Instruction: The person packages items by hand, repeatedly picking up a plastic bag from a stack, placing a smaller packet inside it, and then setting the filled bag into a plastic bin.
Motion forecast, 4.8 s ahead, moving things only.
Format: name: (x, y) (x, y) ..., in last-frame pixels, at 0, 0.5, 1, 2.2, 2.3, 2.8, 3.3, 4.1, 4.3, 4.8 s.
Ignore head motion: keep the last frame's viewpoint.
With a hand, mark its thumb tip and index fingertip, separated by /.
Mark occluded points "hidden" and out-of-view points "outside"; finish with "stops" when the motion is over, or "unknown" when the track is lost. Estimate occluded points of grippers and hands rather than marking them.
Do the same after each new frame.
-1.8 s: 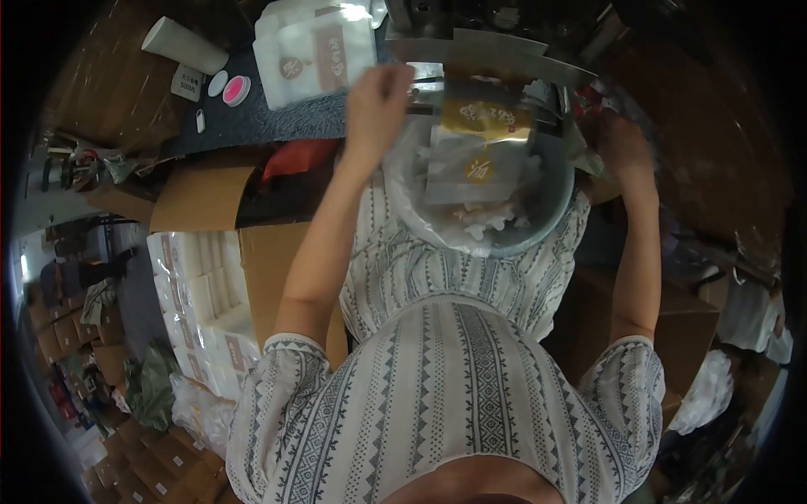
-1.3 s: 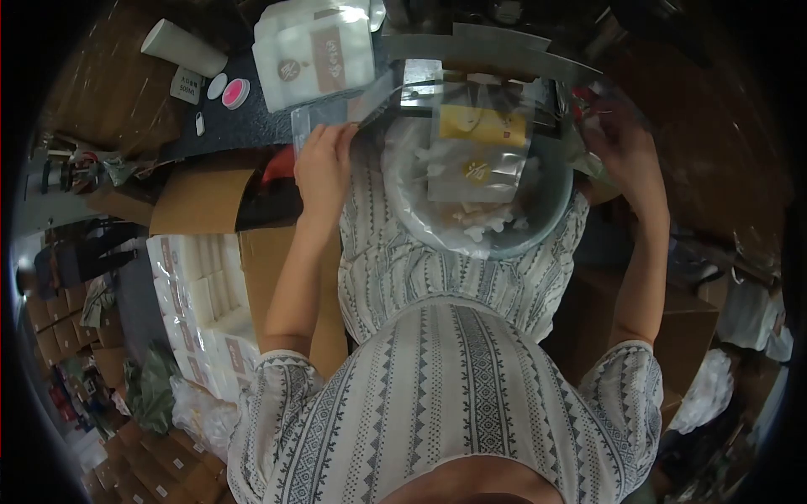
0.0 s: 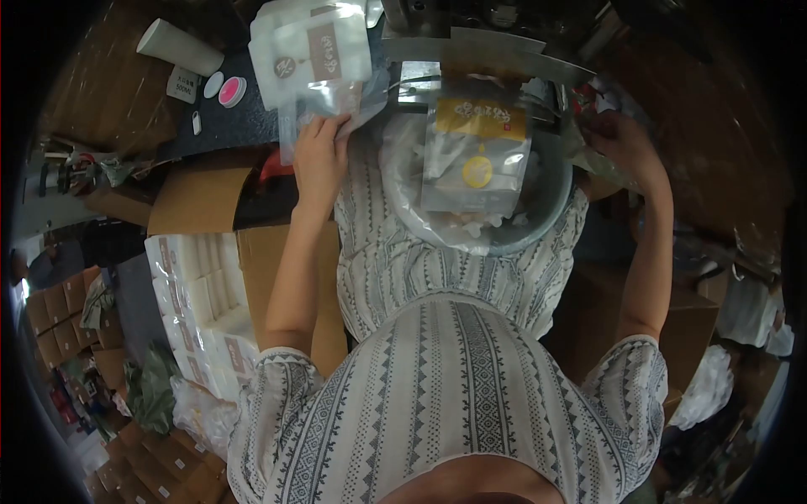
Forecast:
clear pouch with gold label: (330, 111) (425, 136) (476, 153) (468, 189) (468, 189) hidden hidden hidden hidden hidden
clear pouch with gold label: (310, 54) (310, 54) (310, 54) (418, 136) (425, 145) (476, 158) (474, 149) hidden hidden hidden
clear pouch with gold label: hidden hidden hidden (313, 62) (313, 62) (313, 62) (349, 132) (475, 149) stops
clear pouch with gold label: hidden hidden hidden hidden hidden hidden (311, 61) (311, 61) (330, 100) (443, 148)
left hand: (352, 131)/(346, 116) (399, 150)/(400, 142) (470, 100)/(475, 108) (399, 153)/(396, 145) (424, 166)/(423, 157) (464, 106)/(462, 113) (352, 145)/(348, 136) (393, 68)/(370, 57) (356, 113)/(345, 96) (439, 172)/(443, 161)
right hand: (588, 132)/(591, 128) (514, 131)/(505, 109) (575, 128)/(575, 102) (508, 130)/(514, 108) (492, 148)/(493, 120) (590, 97)/(591, 80) (520, 123)/(528, 103) (594, 116)/(590, 97) (599, 122)/(596, 108) (481, 148)/(478, 123)

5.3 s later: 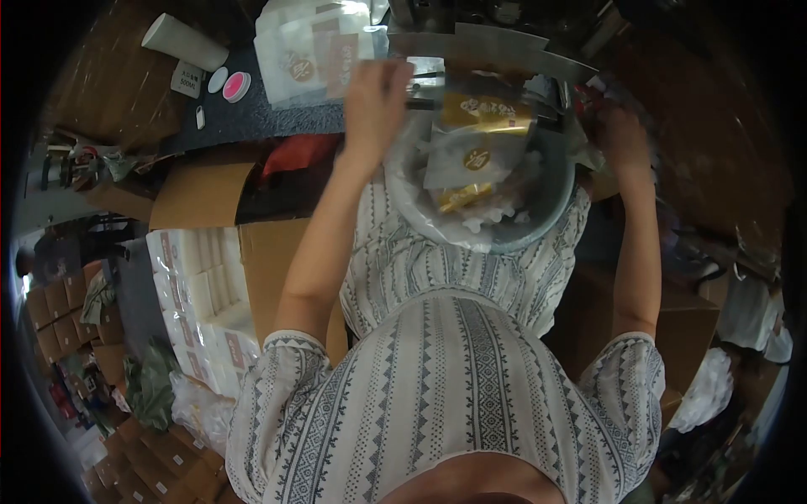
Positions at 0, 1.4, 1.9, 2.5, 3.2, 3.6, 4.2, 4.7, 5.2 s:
clear pouch with gold label: hidden (315, 55) (366, 125) (481, 147) (479, 135) (479, 135) hidden hidden hidden
clear pouch with gold label: hidden hidden (320, 54) (320, 54) (349, 112) (404, 132) (478, 153) (479, 138) (479, 138)
clear pouch with gold label: hidden hidden hidden hidden (331, 71) (331, 71) (331, 71) (338, 109) (447, 137)
left hand: (419, 72)/(396, 62) (381, 81)/(354, 63) (366, 142)/(364, 137) (471, 102)/(474, 111) (351, 130)/(348, 123) (407, 147)/(407, 139) (476, 98)/(478, 109) (346, 133)/(341, 124) (434, 156)/(435, 147)
right hand: (605, 122)/(602, 108) (595, 113)/(591, 96) (473, 129)/(472, 102) (555, 119)/(558, 94) (584, 121)/(582, 102) (488, 130)/(480, 94) (589, 95)/(594, 86) (601, 119)/(607, 103) (490, 140)/(489, 105)

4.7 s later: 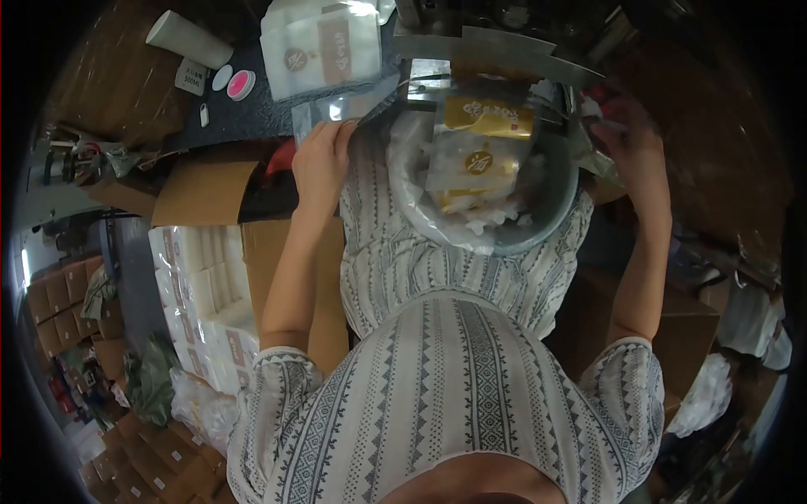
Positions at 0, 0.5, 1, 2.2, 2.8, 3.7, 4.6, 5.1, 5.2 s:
clear pouch with gold label: (343, 111) (451, 143) (485, 154) hidden hidden hidden hidden hidden hidden
clear pouch with gold label: (322, 53) (322, 53) (322, 53) (490, 156) (490, 148) hidden hidden hidden hidden
clear pouch with gold label: hidden hidden hidden (322, 54) (316, 82) (481, 154) (481, 159) hidden hidden
clear pouch with gold label: hidden hidden hidden hidden hidden (318, 79) (363, 134) (486, 157) (485, 156)
left hand: (351, 135)/(346, 126) (438, 160)/(439, 152) (474, 105)/(467, 109) (478, 102)/(484, 115) (360, 76)/(331, 50) (479, 131)/(479, 137) (364, 147)/(364, 138) (482, 110)/(486, 122) (479, 102)/(483, 117)
right hand: (604, 126)/(611, 111) (493, 147)/(493, 112) (592, 109)/(592, 91) (596, 148)/(594, 126) (603, 133)/(604, 125) (540, 120)/(538, 95) (489, 124)/(486, 97) (556, 124)/(558, 91) (584, 137)/(585, 105)

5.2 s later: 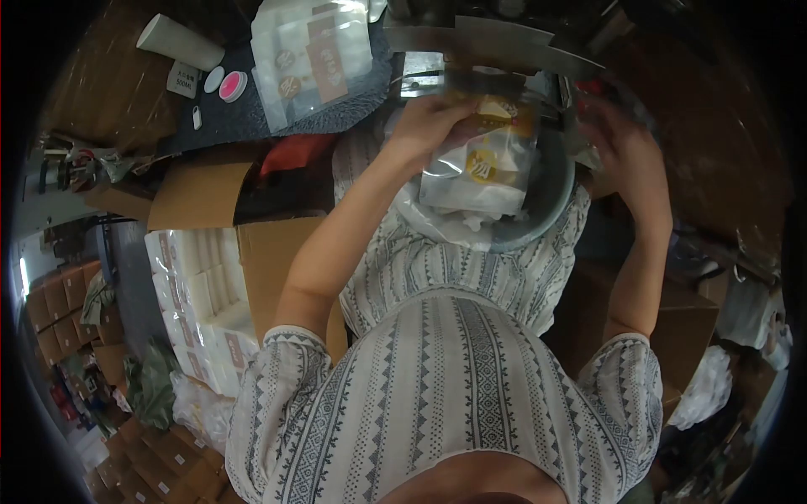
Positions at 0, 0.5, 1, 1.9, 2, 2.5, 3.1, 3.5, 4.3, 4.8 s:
clear pouch with gold label: (314, 79) (325, 102) (429, 144) (480, 139) (480, 139) (480, 139) hidden hidden hidden hidden
clear pouch with gold label: hidden (311, 52) (311, 52) (322, 61) (326, 94) (434, 154) (480, 147) (485, 152) hidden hidden
clear pouch with gold label: hidden hidden hidden hidden (310, 48) (310, 48) (310, 48) (300, 36) (324, 72) (363, 119)
left hand: (472, 97)/(477, 112) (353, 124)/(344, 106) (428, 167)/(428, 159) (380, 107)/(348, 74) (372, 125)/(354, 97) (420, 176)/(422, 169) (456, 91)/(464, 106) (348, 31)/(328, 17) (373, 119)/(354, 83) (358, 140)/(358, 134)
right hand: (578, 131)/(579, 99) (607, 134)/(600, 111) (488, 154)/(477, 123) (588, 101)/(583, 82) (597, 109)/(596, 92) (486, 159)/(475, 130) (467, 251)/(457, 217) (464, 212)/(468, 182) (608, 136)/(606, 119) (577, 130)/(571, 111)

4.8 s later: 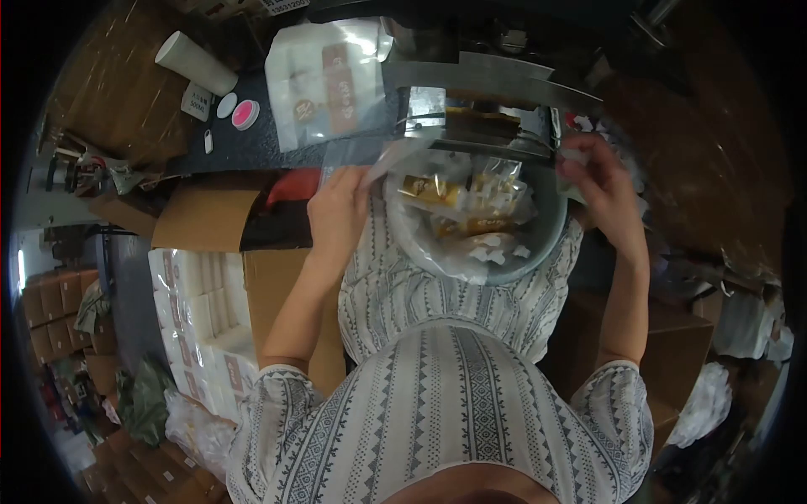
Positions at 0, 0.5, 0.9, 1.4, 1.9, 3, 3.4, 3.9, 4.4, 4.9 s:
clear pouch with gold label: (372, 159) (462, 207) (479, 189) (478, 180) (478, 180) hidden hidden hidden hidden hidden
clear pouch with gold label: (328, 98) (328, 98) (328, 98) (341, 136) (429, 185) (479, 185) (479, 185) hidden hidden hidden
clear pouch with gold label: hidden hidden hidden (331, 96) (331, 96) (320, 135) (414, 179) (474, 196) (477, 187) (480, 193)
left hand: (367, 179)/(367, 172) (462, 203)/(455, 201) (465, 144)/(465, 159) (360, 161)/(352, 149) (417, 187)/(417, 181) (368, 163)/(358, 133) (412, 188)/(408, 182) (462, 195)/(454, 190) (476, 142)/(476, 151) (464, 146)/(469, 150)
right hand: (570, 169)/(564, 152) (512, 162)/(520, 144) (587, 146)/(586, 135) (580, 152)/(581, 131) (493, 183)/(487, 157) (587, 145)/(587, 131) (494, 183)/(490, 158) (534, 185)/(530, 161) (543, 170)/(546, 145) (527, 243)/(520, 237)

